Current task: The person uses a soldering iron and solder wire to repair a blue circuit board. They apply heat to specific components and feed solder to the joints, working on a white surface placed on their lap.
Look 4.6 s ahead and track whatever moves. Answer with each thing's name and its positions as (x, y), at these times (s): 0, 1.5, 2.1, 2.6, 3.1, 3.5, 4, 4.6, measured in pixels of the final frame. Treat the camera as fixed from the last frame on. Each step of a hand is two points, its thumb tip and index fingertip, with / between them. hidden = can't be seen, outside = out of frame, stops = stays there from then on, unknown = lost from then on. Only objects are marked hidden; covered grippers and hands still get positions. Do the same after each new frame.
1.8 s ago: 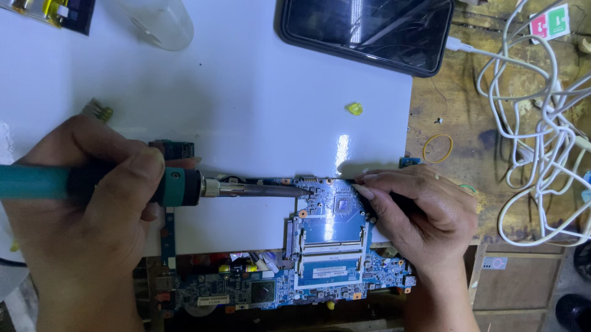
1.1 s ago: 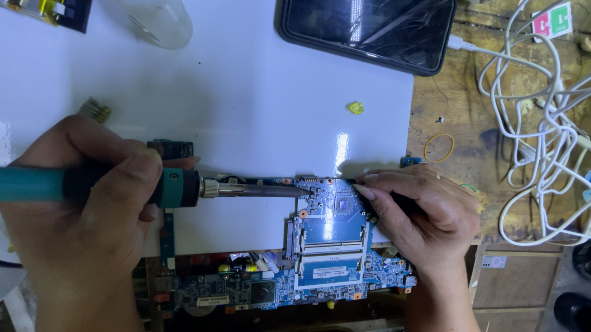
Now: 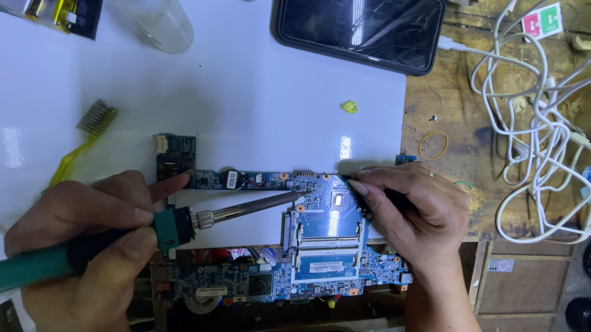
left hand: (151, 229)/(139, 226) (151, 222)/(135, 223) (153, 219)/(133, 221) (153, 224)/(132, 221) (132, 220)/(130, 219) (126, 222)/(123, 216) (127, 219)/(124, 220) (122, 219)/(122, 222)
right hand: (359, 184)/(369, 178) (358, 184)/(368, 178) (358, 183)/(368, 177) (361, 184)/(371, 179) (495, 255)/(526, 252) outside outside outside

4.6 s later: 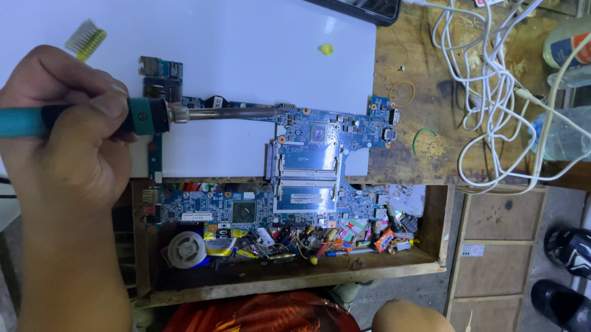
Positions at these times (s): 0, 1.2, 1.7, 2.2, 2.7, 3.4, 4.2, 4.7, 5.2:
teal-handled soldering iron: (150, 116) (118, 165) (224, 271) (115, 261) (87, 253) (85, 273) (108, 277) (193, 324) (150, 328)
solder spool with pink label: (187, 250) (187, 250) (187, 250) (187, 250) (187, 250) (179, 262) (277, 281) (312, 260) (318, 263)
left hand: (104, 107)/(104, 106) (77, 194)/(82, 170) (251, 326)/(224, 317) (153, 314)/(111, 300) (117, 307)/(81, 294) outside/(81, 316) outside outside outside
right hand: (522, 275)/(551, 248) (315, 246)/(321, 228) (283, 289)/(293, 271) (251, 300)/(240, 297) (370, 169)/(374, 160) (195, 294)/(179, 270) (285, 273)/(275, 268) (317, 266)/(309, 246) (331, 298)/(318, 235)

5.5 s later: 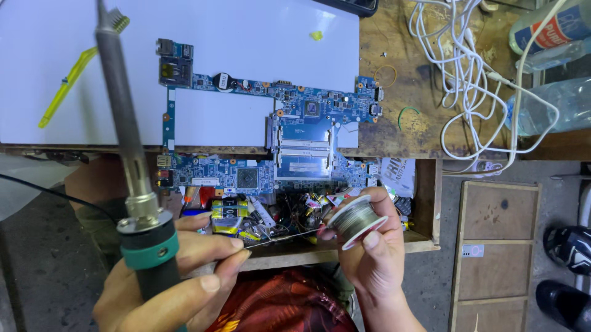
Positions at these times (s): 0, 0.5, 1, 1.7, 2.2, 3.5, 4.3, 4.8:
teal-handled soldering iron: (146, 231) (147, 205) (160, 218) (205, 217) (195, 208) (223, 198) (154, 188) (122, 167)
solder spool with pink label: (356, 221) (355, 217) (356, 213) (315, 245) (322, 247) (299, 258) (330, 243) (408, 200)
short piece of solder wire: (282, 239) (283, 226) (277, 239) (283, 240) (285, 227) hidden (280, 233) (252, 200)
left hand: (246, 255)/(205, 265) (249, 242)/(201, 248) (269, 266)/(216, 261) (280, 253)/(243, 268) (277, 254)/(237, 258) (268, 264)/(257, 251) (245, 247)/(200, 236) (220, 222)/(179, 210)
right hand: (371, 238)/(364, 194) (367, 226)/(355, 187) (377, 219)/(353, 182) (317, 263)/(334, 213) (313, 266)/(319, 229) (296, 281)/(290, 239) (320, 266)/(329, 238) (394, 211)/(412, 188)

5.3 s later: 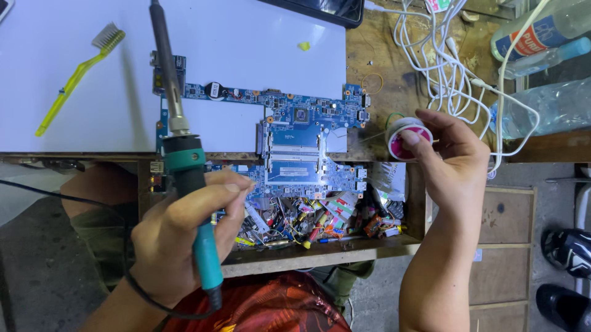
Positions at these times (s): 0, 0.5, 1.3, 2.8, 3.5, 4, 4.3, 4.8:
teal-handled soldering iron: (183, 150) (212, 149) (191, 121) (130, 181) (155, 180) (162, 169) (165, 159) (166, 182)
solder spool with pink label: (408, 139) (397, 122) stops
short piece of solder wire: (260, 185) (273, 177) (287, 164) (305, 112) (299, 112) stops
left hand: (245, 209)/(233, 186) (259, 202)/(251, 184) (246, 181)/(228, 153) (77, 185)/(117, 182) (124, 158)/(128, 182) (122, 153)/(125, 175) (124, 146)/(125, 160) (129, 165)/(133, 190)
right hand: (408, 136)/(419, 113) (283, 212)/(282, 167) (311, 168)/(317, 155) (318, 116)/(326, 113) (310, 116)/(316, 110) stops

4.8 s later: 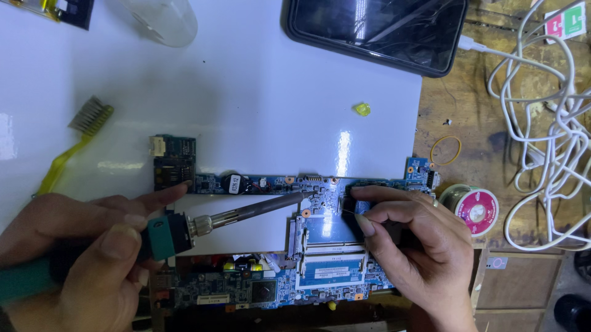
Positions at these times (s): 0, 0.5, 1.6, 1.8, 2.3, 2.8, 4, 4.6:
left hand: (127, 227)/(135, 238) (127, 229)/(126, 249) (131, 220)/(132, 244) (123, 224)/(122, 238) (128, 223)/(129, 245) (121, 219)/(119, 227) (130, 234)/(123, 239) (132, 227)/(127, 245)

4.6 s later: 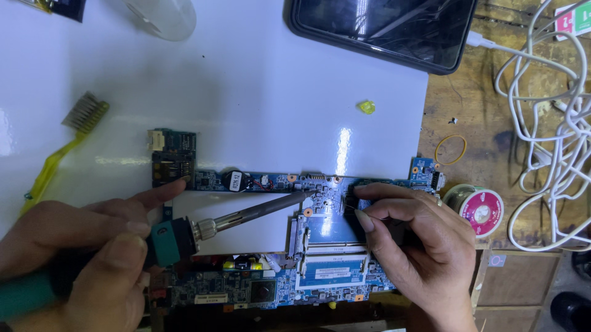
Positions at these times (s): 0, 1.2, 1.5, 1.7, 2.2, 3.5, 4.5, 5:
left hand: (130, 224)/(125, 241) (127, 215)/(130, 222) (134, 252)/(114, 231) (137, 252)/(120, 232) (148, 239)/(122, 225) (145, 253)/(126, 239) (153, 245)/(127, 228) (150, 237)/(129, 231)

